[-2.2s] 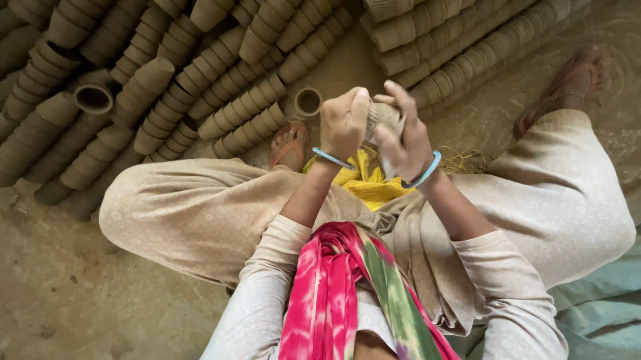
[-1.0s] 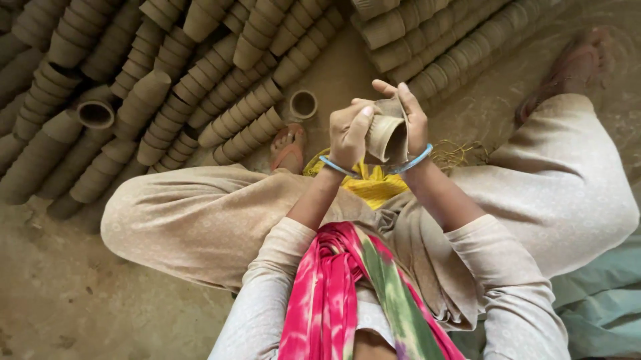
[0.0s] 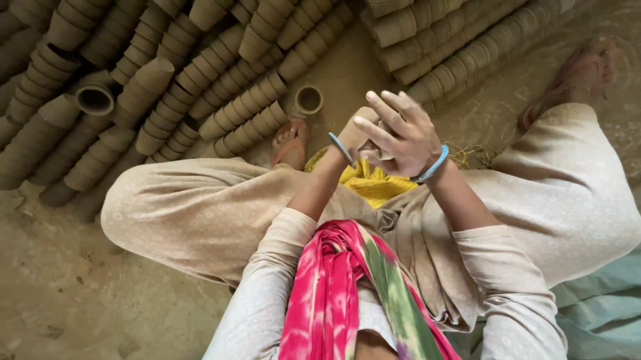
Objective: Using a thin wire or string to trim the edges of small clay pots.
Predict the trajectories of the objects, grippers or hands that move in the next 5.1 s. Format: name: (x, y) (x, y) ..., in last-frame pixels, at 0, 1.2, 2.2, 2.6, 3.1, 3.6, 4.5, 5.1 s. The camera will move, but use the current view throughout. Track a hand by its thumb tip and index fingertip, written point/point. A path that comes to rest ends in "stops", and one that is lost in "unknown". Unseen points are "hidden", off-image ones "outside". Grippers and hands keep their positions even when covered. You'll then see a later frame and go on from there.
folded sandpaper piece: (377, 150) (484, 110) (467, 110) (424, 121) (393, 143) (394, 144) (388, 131) (383, 119)
small clay cup: (369, 135) hidden (404, 139) hidden hidden hidden hidden hidden
small clay cup: (309, 99) (309, 99) (322, 76) (383, 109) (378, 128) (383, 137) (376, 129) (372, 127)
left hand: (385, 113)/(393, 111) (405, 147)/(413, 134) (331, 86)/(306, 62) (372, 92)/(390, 101) (387, 109)/(387, 116) (396, 127)/(403, 118) (374, 101)/(375, 108) (367, 102)/(376, 107)
right hand: (359, 152)/(357, 115) (530, 59)/(519, 51) (505, 61)/(492, 50) (436, 99)/(454, 54) (391, 116)/(397, 87) (368, 146)/(374, 107) (390, 93)/(380, 76) (382, 76)/(379, 63)

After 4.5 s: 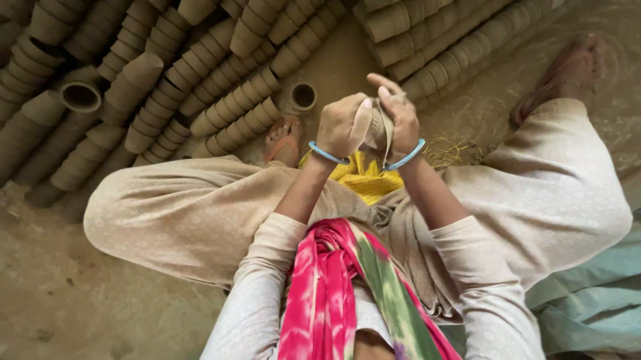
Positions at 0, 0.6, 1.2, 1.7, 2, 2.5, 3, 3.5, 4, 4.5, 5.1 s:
folded sandpaper piece: (386, 130) (380, 118) (405, 109) (391, 119) (389, 111) (397, 137) (394, 132) (392, 138) (399, 124) (401, 124) (483, 106)
small clay cup: (374, 127) (370, 125) (367, 119) (377, 133) (374, 127) (390, 132) (384, 128) (380, 124) (385, 134) (379, 129) (409, 124)
left hand: (371, 100)/(372, 107) (364, 100)/(374, 105) (353, 99)/(372, 107) (370, 111)/(382, 119) (373, 107)/(379, 115) (382, 105)/(382, 111) (380, 102)/(381, 113) (373, 98)/(376, 111) (371, 101)/(383, 118) (364, 98)/(377, 114) (403, 133)/(402, 113)
right hand: (387, 91)/(377, 74) (379, 74)/(376, 61) (405, 66)/(410, 50) (383, 81)/(389, 61) (374, 102)/(387, 63) (392, 94)/(377, 83) (388, 96)/(393, 76) (387, 106)/(391, 85) (403, 80)/(391, 84) (400, 80)/(397, 83) (498, 61)/(500, 55)

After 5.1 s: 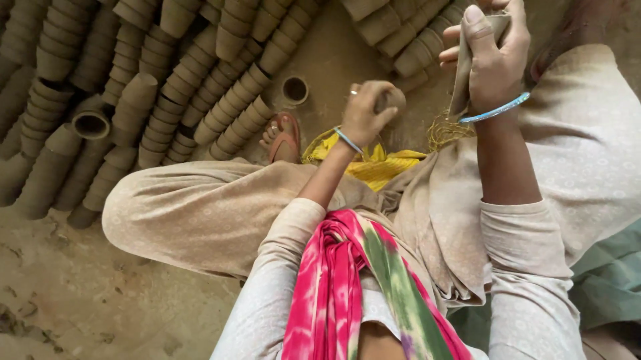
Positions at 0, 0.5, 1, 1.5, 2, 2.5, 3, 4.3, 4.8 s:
folded sandpaper piece: (466, 66) (457, 71) (435, 78) (433, 81) (434, 73) (363, 137) (373, 99) (384, 106) (367, 88)
small clay cup: (389, 101) (389, 110) (390, 119) (390, 119) (390, 119) hidden hidden hidden hidden
small clay cup: (294, 90) (294, 90) (289, 87) (290, 92) (328, 77) (359, 120) (359, 100) (329, 70) (366, 102)
left hand: (393, 108)/(388, 87) (399, 121)/(403, 91) (306, 100)/(283, 84) (304, 101)/(298, 94) (310, 72)/(312, 67) (364, 87)/(373, 87) (356, 75)/(362, 85) (311, 51)/(320, 64) (373, 83)/(384, 94)
right hand: (473, 13)/(476, 5) (454, 22)/(464, 11) (425, 40)/(434, 17) (420, 43)/(431, 20) (461, 22)/(439, 17) (346, 153)/(330, 108) (361, 84)/(365, 49) (371, 87)/(386, 44) (344, 87)/(354, 36)

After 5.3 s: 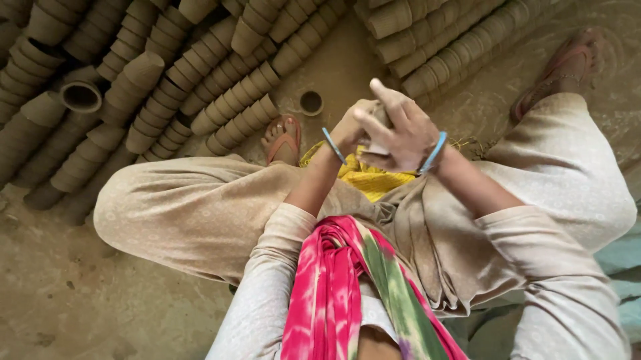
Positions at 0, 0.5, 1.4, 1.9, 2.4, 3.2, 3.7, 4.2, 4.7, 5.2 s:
folded sandpaper piece: (381, 130) (397, 119) (517, 78) (505, 83) (497, 100) (411, 132) (410, 129) (409, 127) (409, 115) (401, 144)
small clay cup: (375, 124) (387, 125) (403, 118) (414, 139) (414, 139) hidden hidden hidden hidden hidden
small clay cup: (311, 102) (311, 102) (311, 102) (311, 102) (313, 110) (396, 131) (383, 136) (395, 126) (396, 129) (384, 128)
left hand: (387, 122)/(387, 114) (383, 99)/(388, 107) (403, 130)/(406, 102) (398, 122)/(393, 108) (320, 112)/(316, 111) (404, 139)/(409, 127) (396, 107)/(406, 114) (389, 99)/(387, 108) (388, 107)/(397, 117) (393, 120)/(393, 120)
right hand: (361, 141)/(369, 92) (392, 95)/(394, 72) (504, 50)/(535, 40) (484, 66)/(525, 51) (547, 64)/(492, 46) (386, 150)/(384, 102) (392, 134)/(403, 86) (411, 93)/(402, 76) (397, 85)/(403, 62) (385, 139)/(402, 92)

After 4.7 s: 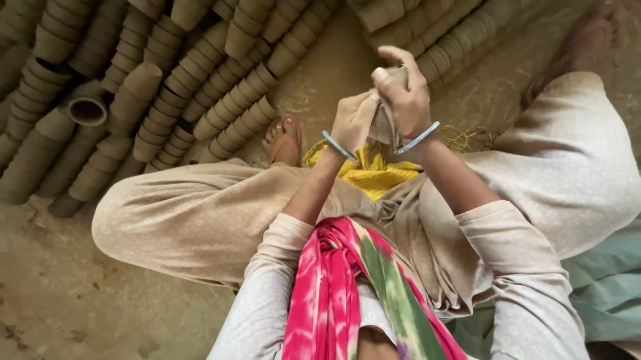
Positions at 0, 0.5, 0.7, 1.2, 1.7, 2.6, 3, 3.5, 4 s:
folded sandpaper piece: (391, 105) (374, 135) (383, 127) (389, 114) (394, 103) (400, 114) (402, 118) (417, 108) (502, 80)
small clay cup: (381, 120) (370, 119) (377, 122) (371, 121) (385, 118) (370, 119) (390, 125) (378, 107) (402, 113)
left hand: (373, 97)/(384, 107) (381, 110)/(381, 110) (385, 115)/(392, 103) (374, 99)/(376, 104) (376, 96)/(378, 103) (378, 102)/(384, 96) (379, 98)/(381, 103) (350, 80)/(381, 94) (404, 125)/(409, 96)
right hand: (375, 75)/(381, 50) (358, 131)/(371, 83) (358, 154)/(352, 116) (370, 112)/(375, 69) (387, 66)/(377, 58) (355, 141)/(343, 101) (392, 78)/(379, 71) (416, 63)/(407, 60) (484, 46)/(502, 22)

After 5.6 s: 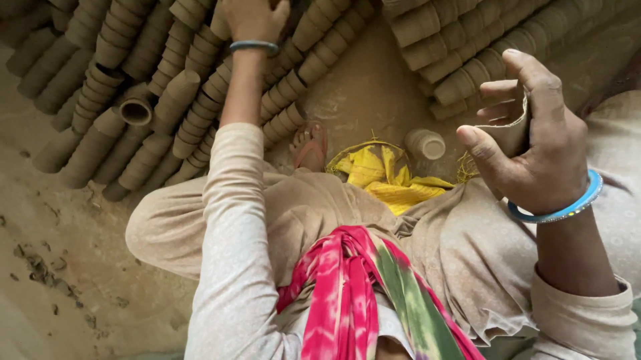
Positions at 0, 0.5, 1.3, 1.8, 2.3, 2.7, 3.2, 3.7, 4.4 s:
folded sandpaper piece: (507, 138) (498, 137) (556, 120) (573, 121) (583, 128) (598, 122) (590, 112) (444, 107) (412, 112)
stack of nested clay cups: hidden (232, 49) (235, 52) (304, 61) (415, 91) (422, 85) (418, 70) stops
small clay cup: hidden hidden hidden hidden hidden hidden (433, 66) (415, 106) (406, 113)
left hand: (282, 2)/outside (244, 43)/(199, 35) (254, 52)/(214, 51) (328, 69)/(297, 51) (421, 101)/(407, 68) (426, 96)/(413, 63) (445, 89)/(426, 42) (400, 97)/(419, 103) (401, 91)/(407, 103)
right hand: (456, 130)/(515, 58) (457, 126)/(507, 62) (528, 105)/(572, 45) (546, 99)/(589, 44) (549, 103)/(599, 50) (553, 118)/(613, 46) (567, 88)/(599, 25) (411, 115)/(442, 56) (413, 73)/(417, 41)

